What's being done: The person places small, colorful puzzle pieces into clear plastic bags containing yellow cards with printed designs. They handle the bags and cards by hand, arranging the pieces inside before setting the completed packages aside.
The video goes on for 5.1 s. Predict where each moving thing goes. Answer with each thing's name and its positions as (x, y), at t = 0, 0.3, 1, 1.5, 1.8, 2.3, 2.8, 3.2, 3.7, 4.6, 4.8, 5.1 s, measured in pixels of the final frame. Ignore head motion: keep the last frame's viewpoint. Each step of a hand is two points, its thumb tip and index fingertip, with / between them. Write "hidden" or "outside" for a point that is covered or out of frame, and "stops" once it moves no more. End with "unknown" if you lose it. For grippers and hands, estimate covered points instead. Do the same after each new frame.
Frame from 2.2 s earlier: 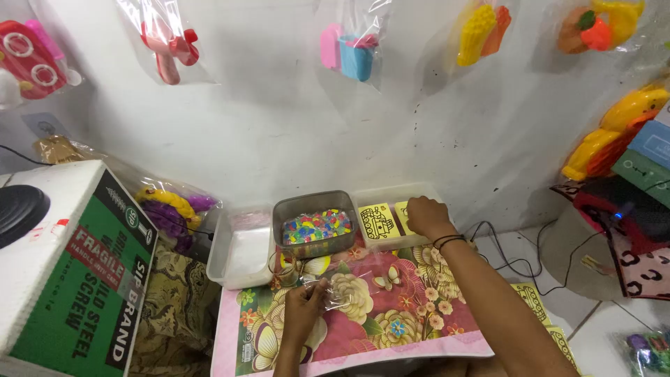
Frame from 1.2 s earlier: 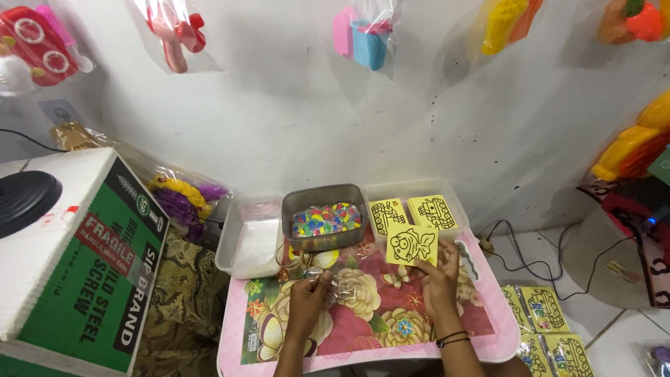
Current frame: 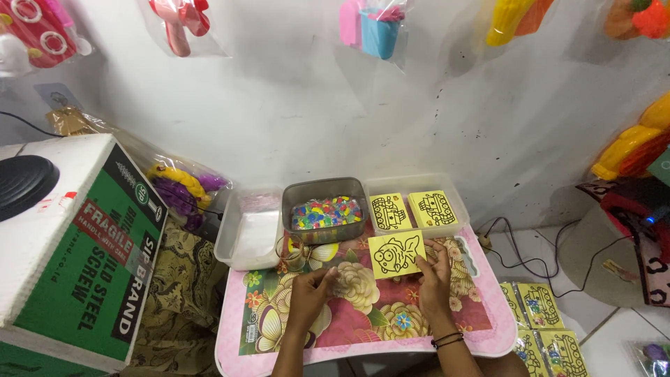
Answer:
yellow card with fish drawing: (398, 254) (391, 260) (381, 264) (371, 268) (369, 269) (364, 269) (361, 268) (356, 270) (347, 274) (347, 273) stops
clear plastic bag: (348, 280) (353, 277) (369, 270) (374, 268) (374, 268) (372, 267) (371, 266) (369, 268) (364, 270) stops
right hand: (418, 258)/(425, 242) (405, 258)/(413, 243) (392, 268)/(403, 249) (393, 265)/(395, 253) (395, 265)/(399, 250) (396, 267)/(401, 242) (393, 269)/(398, 245) (392, 272)/(395, 245) (383, 285)/(382, 248) (397, 265)/(402, 241) (398, 266)/(403, 241) (410, 257)/(424, 230)

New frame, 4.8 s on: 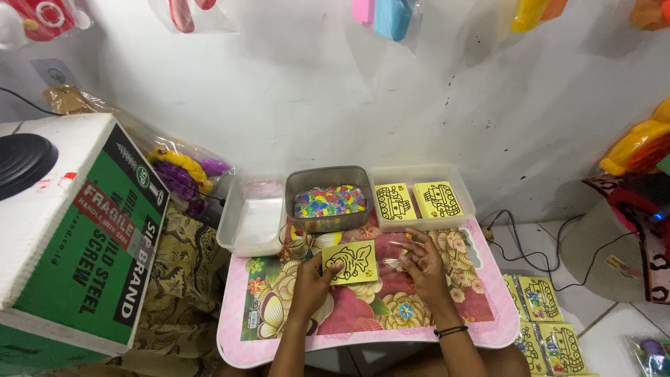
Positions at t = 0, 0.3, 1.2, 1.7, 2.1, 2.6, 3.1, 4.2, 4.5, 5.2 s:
clear plastic bag: (366, 260) (364, 258) (360, 253) (350, 254) (352, 256) (362, 254) (362, 254) (366, 261) (367, 265) (371, 268)
small packet of colorful pieces: hidden hidden hidden (308, 205) (316, 203) (398, 207) (403, 249) (359, 253) (353, 256) (350, 255)
right hand: (401, 258)/(407, 232) (413, 248)/(429, 222) (328, 200)/(319, 187) (318, 215)/(310, 202) (316, 203)/(313, 199) (402, 212)/(406, 208) (405, 249)/(402, 246) (363, 255)/(373, 232) (362, 256)/(364, 255) (362, 260)/(369, 263)

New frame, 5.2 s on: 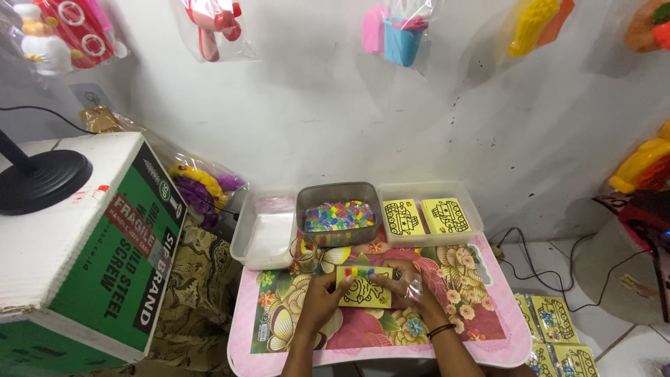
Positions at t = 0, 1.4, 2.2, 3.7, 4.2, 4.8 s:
clear plastic bag: (380, 286) (383, 291) (376, 282) (366, 272) (354, 282) (358, 278)
small packet of colorful pieces: (359, 272) (359, 277) (353, 272) (341, 263) stops
left hand: (352, 279)/(355, 282) (357, 284)/(352, 298) (345, 275)/(353, 285) (338, 269)/(348, 274) (342, 271)/(347, 281) (341, 272)/(347, 281)
right hand: (371, 278)/(378, 281) (373, 280)/(377, 281) (385, 269)/(384, 271) (347, 212)/(347, 207) (321, 256)/(308, 250) (316, 253)/(311, 254)

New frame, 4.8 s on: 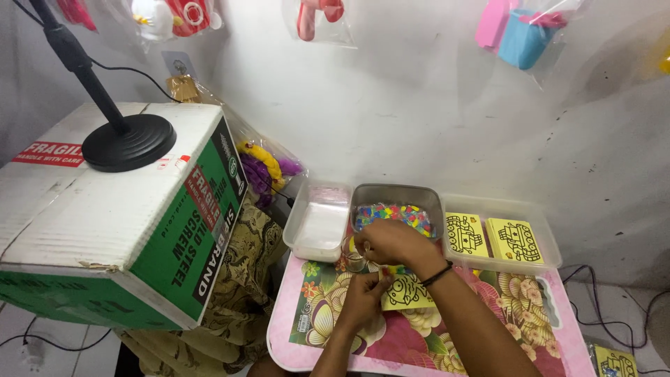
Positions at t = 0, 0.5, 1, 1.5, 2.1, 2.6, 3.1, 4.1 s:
clear plastic bag: (408, 289) (412, 287) (412, 288) (423, 288) stops
thin wooden stick: hidden hidden (358, 233) (462, 234) hidden hidden (490, 290) (477, 293)
right hand: (372, 254)/(365, 255) (370, 244)/(363, 242) (364, 236)/(360, 231) (459, 238)/(463, 232) (485, 286)/(492, 286) (482, 292)/(487, 288) (492, 302)/(496, 297) (482, 302)/(483, 299)

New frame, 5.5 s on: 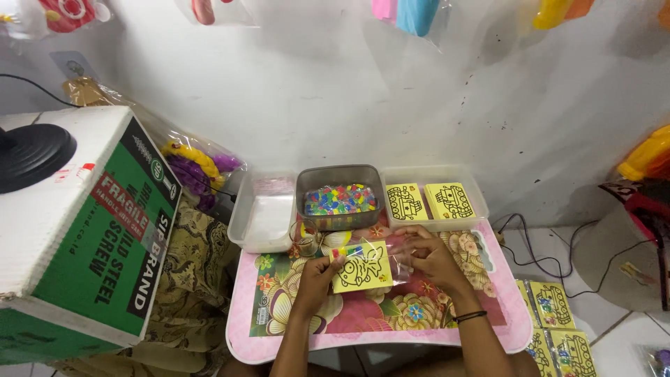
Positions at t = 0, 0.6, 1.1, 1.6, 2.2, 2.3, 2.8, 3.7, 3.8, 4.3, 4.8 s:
yellow card with fish drawing: (361, 267) (358, 264) (358, 265) (355, 262) (367, 257) (370, 259) (369, 287) stops
clear plastic bag: (373, 264) (371, 261) (369, 263) (370, 259) (373, 250) (376, 250) (370, 273) (367, 271) (368, 271) (368, 274) (367, 282)
small packet of colorful pieces: (348, 252) (345, 249) (346, 250) (341, 248) (352, 255) (356, 257) (355, 293) (354, 284) (352, 293) stops
left hand: (341, 258)/(346, 272) (338, 255)/(346, 268) (341, 257)/(349, 265) (338, 255)/(346, 263) (351, 269)/(352, 282) (343, 263)/(348, 281) (358, 276)/(346, 240) (368, 280)/(346, 228) (365, 274)/(342, 229) (345, 262)/(342, 241) (344, 260)/(347, 251)
right hand: (397, 260)/(393, 253) (380, 257)/(381, 240) (372, 260)/(371, 255) (396, 248)/(381, 251) (395, 249)/(424, 216) (399, 247)/(428, 215) (386, 265)/(402, 222) (385, 262)/(398, 222) (385, 263)/(398, 222) (386, 259)/(379, 244) (381, 261)/(380, 256)

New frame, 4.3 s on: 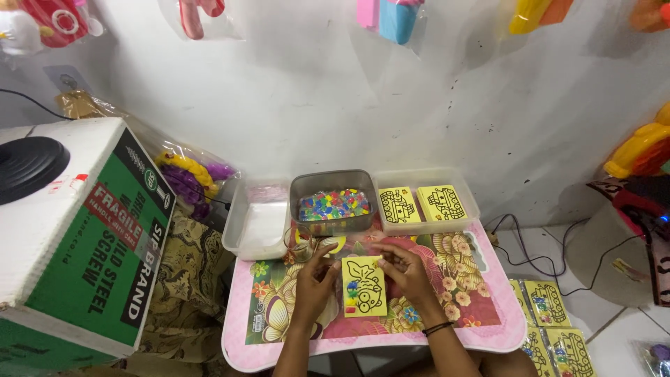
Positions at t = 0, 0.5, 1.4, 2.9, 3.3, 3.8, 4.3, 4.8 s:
yellow card with fish drawing: (364, 286) (362, 287) (368, 281) (371, 280) (371, 276) (375, 275) (372, 279) (368, 281)
small packet of colorful pieces: (352, 296) (348, 296) (357, 288) (358, 288) (358, 283) stops
left hand: (339, 266)/(336, 246) (339, 264)/(342, 255) (330, 257)/(329, 248) (357, 263)/(342, 239) (335, 263)/(335, 253) (361, 280)/(359, 251) (363, 286)/(344, 236) (371, 280)/(344, 233)

